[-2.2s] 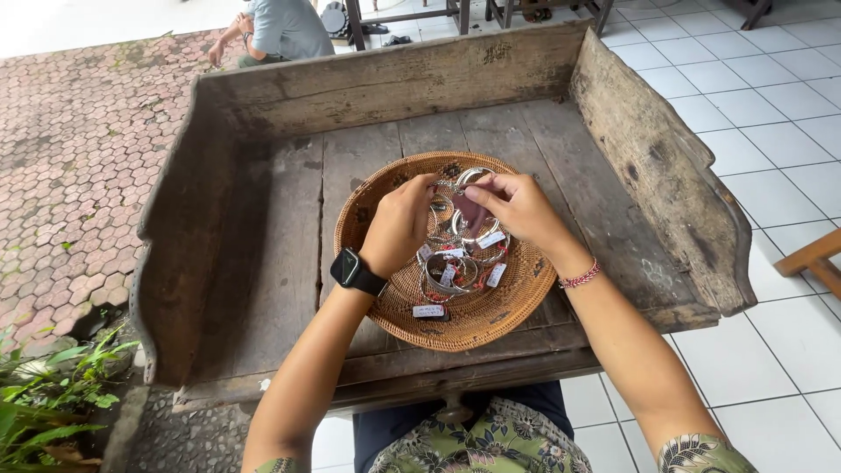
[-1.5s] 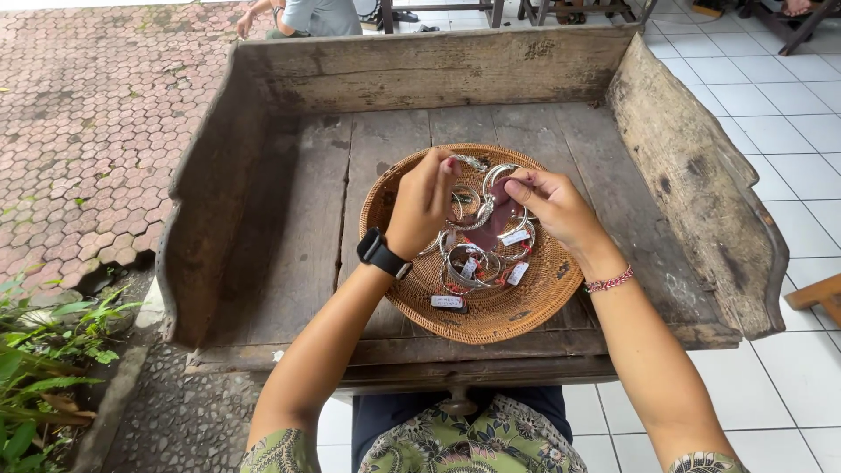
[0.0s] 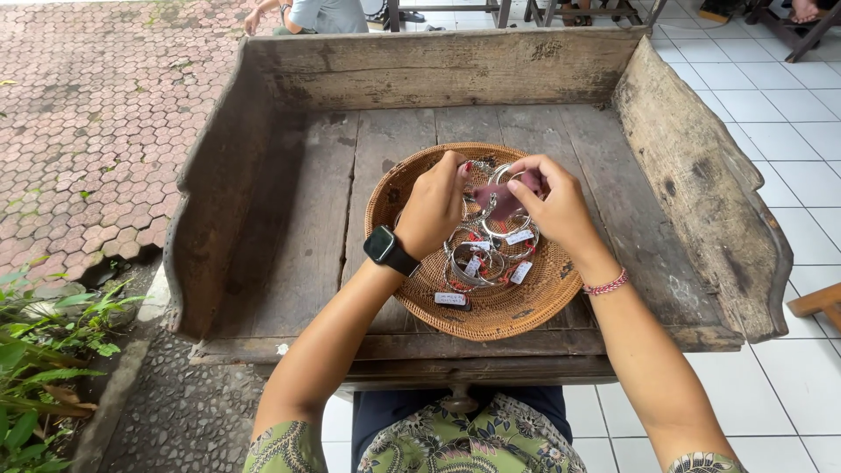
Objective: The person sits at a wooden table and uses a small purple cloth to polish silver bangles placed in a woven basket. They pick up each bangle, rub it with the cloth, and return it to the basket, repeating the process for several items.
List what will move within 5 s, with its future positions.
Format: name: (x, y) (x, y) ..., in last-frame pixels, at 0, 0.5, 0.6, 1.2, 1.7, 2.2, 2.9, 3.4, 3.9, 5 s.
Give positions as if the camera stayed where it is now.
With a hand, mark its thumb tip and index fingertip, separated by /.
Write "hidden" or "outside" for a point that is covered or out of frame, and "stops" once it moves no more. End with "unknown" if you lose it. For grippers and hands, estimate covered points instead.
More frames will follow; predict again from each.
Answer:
small purple polishing cloth: (507, 196) (511, 196) (509, 200) (511, 187) (494, 214) (501, 212) (503, 210) (501, 201) (499, 206) (491, 205)
twisted silver cuff bangle: (473, 192) (489, 209) (488, 211) (485, 210) (486, 209) (487, 203) (483, 194) (483, 186) (484, 208) (484, 195)
left hand: (464, 171)/(468, 172) (489, 198)/(488, 196) (490, 201)/(490, 200) (484, 197)/(487, 198) (485, 195)/(488, 197) (480, 192)/(484, 188) (471, 174)/(486, 178) (470, 167)/(475, 171) (488, 191)/(485, 196) (472, 176)/(485, 178)
right hand: (511, 187)/(510, 170) (521, 188)/(508, 158) (520, 196)/(506, 159) (525, 176)/(510, 152) (489, 208)/(486, 202) (498, 186)/(497, 203) (501, 208)/(496, 202) (497, 200)/(496, 197) (498, 210)/(492, 203) (492, 203)/(492, 204)

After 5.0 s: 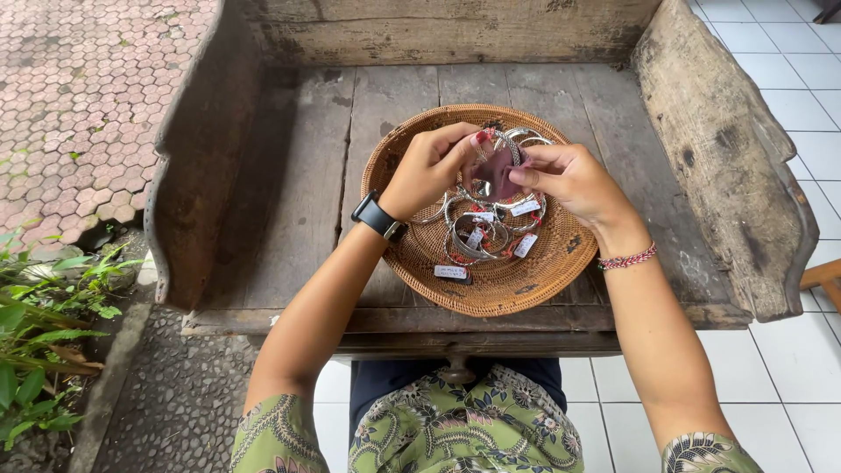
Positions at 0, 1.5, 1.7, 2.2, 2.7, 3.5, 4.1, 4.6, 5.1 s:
small purple polishing cloth: (497, 172) (514, 191) (515, 196) (507, 182) (515, 164) (522, 154) (521, 153) (518, 162) (512, 178)
twisted silver cuff bangle: (489, 160) (495, 189) (494, 191) (499, 169) (496, 165) (493, 143) (499, 147) (491, 147) (494, 181)
left hand: (476, 139)/(491, 141) (492, 176)/(491, 188) (490, 186)/(490, 196) (490, 171)/(497, 161) (484, 152)/(491, 146) (473, 136)/(484, 146) (483, 142)/(495, 147) (470, 134)/(483, 142) (493, 169)/(496, 178)
right hand: (498, 170)/(498, 171) (512, 178)/(508, 184) (508, 173)/(514, 186) (509, 161)/(508, 160) (520, 152)/(514, 164) (521, 144)/(519, 156) (519, 146)/(517, 150) (518, 153)/(516, 161) (501, 172)/(498, 178)

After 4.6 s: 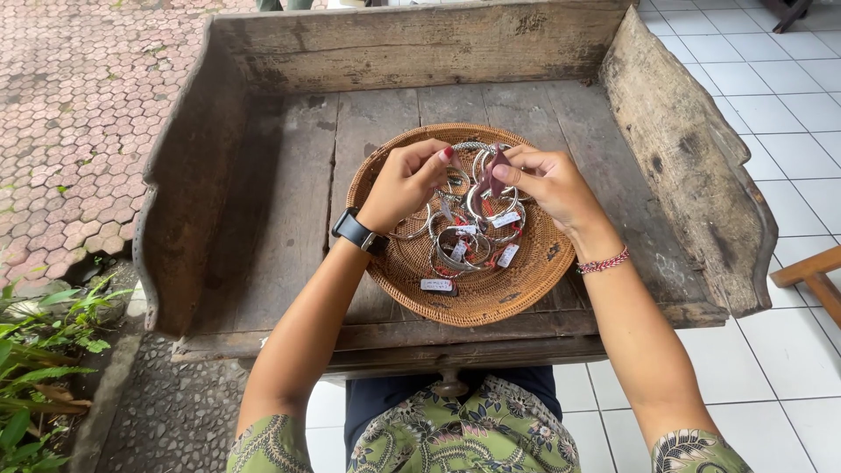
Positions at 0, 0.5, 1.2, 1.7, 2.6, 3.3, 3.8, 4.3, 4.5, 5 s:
small purple polishing cloth: (493, 176) (488, 192) (489, 180) (492, 182) (489, 173) (514, 156) (479, 171) (490, 176) (492, 181) (490, 185)
twisted silver cuff bangle: (468, 163) (472, 195) (471, 168) (470, 163) (466, 164) (469, 162) (459, 166) (478, 170) stops
left hand: (447, 152)/(460, 159) (470, 183)/(474, 192) (454, 160)/(465, 167) (445, 152)/(456, 163) (453, 159)/(455, 185) (453, 161)/(455, 186) (459, 161)/(456, 188) (475, 185)/(475, 204) stops
right hand: (492, 168)/(491, 175) (477, 186)/(475, 191) (490, 164)/(484, 163) (496, 157)/(493, 171) (485, 172)/(484, 162) (533, 130)/(517, 141) (502, 152)/(489, 158) (488, 175)/(496, 169) (488, 171)/(501, 180) (489, 174)/(496, 182)

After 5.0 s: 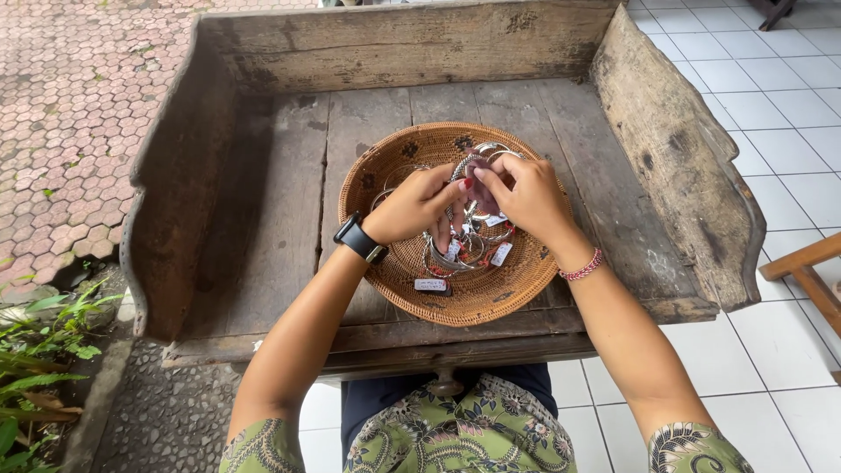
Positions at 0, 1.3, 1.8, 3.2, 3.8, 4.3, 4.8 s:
small purple polishing cloth: (482, 184) (480, 175) (488, 167) (478, 186) (474, 197) (511, 169) (497, 182)
twisted silver cuff bangle: (469, 175) (461, 168) (453, 151) (457, 171) (459, 176) (463, 177) (472, 186)
left hand: (467, 184)/(467, 203) (453, 169)/(461, 174) (432, 149)/(450, 154) (464, 191)/(460, 187) (461, 194)/(461, 190) (458, 175)/(459, 188) (464, 184)/(453, 203)
right hand: (481, 173)/(489, 181) (479, 181)/(480, 166) (497, 156)/(492, 147) (487, 160)/(471, 172) (484, 183)/(471, 180) (519, 148)/(514, 150) (489, 166)/(492, 164)

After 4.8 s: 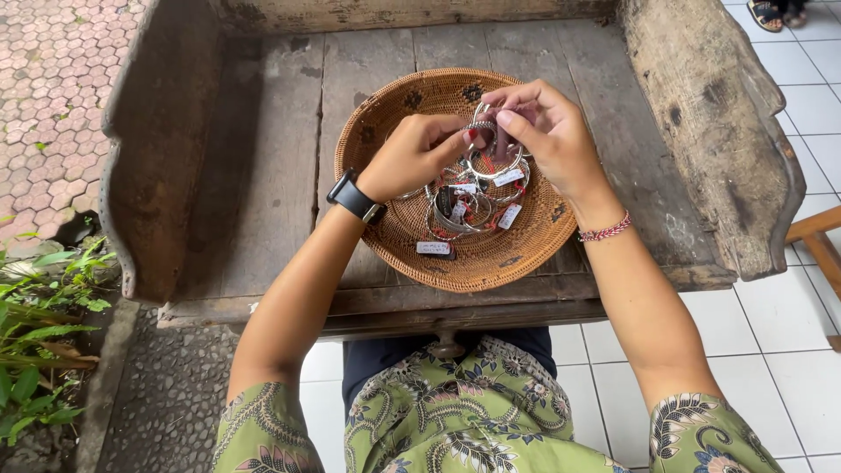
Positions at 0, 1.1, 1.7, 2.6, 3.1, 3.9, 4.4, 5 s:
small purple polishing cloth: (510, 134) (486, 124) (474, 133) (493, 126) (477, 121) (479, 128) (478, 135) (477, 127)
twisted silver cuff bangle: (481, 139) (469, 119) (462, 124) (473, 114) (459, 106) (463, 114) (460, 116) (457, 105)
left hand: (471, 137)/(459, 159) (458, 122)/(467, 132) (456, 115)/(471, 121) (451, 114)/(464, 107) (440, 100)/(453, 97) (442, 105)/(457, 110) (444, 106)/(457, 117) (432, 96)/(447, 107)
right hand: (501, 115)/(504, 113) (505, 103)/(501, 97) (491, 120)/(486, 118) (500, 101)/(492, 107) (490, 115)/(483, 112) (489, 121)/(485, 120) (487, 132)/(483, 134) (482, 129)/(477, 126)

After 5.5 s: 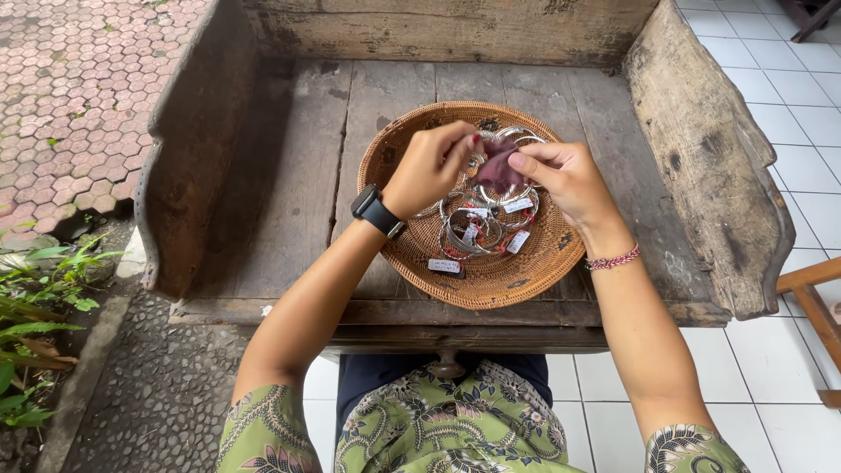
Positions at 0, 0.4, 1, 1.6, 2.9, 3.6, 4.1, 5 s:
small purple polishing cloth: (499, 167) (509, 160) (504, 191) (506, 172) (499, 159) (493, 161) (501, 165) (488, 173)
twisted silver cuff bangle: (484, 148) (494, 146) (491, 180) (494, 154) (488, 139) (485, 133) (487, 151) (484, 126)
left hand: (470, 137)/(484, 146) (486, 152)/(486, 146) (493, 175)/(499, 182) (477, 146)/(491, 152) (469, 132)/(479, 145) (463, 125)/(475, 139) (478, 142)/(484, 157) (460, 120)/(474, 135)
right hand: (506, 153)/(503, 161) (523, 138)/(516, 147) (494, 173)/(492, 183) (513, 152)/(504, 169) (510, 152)/(496, 169) (502, 161)/(490, 170) (514, 154)/(501, 159) (505, 182)/(505, 179)

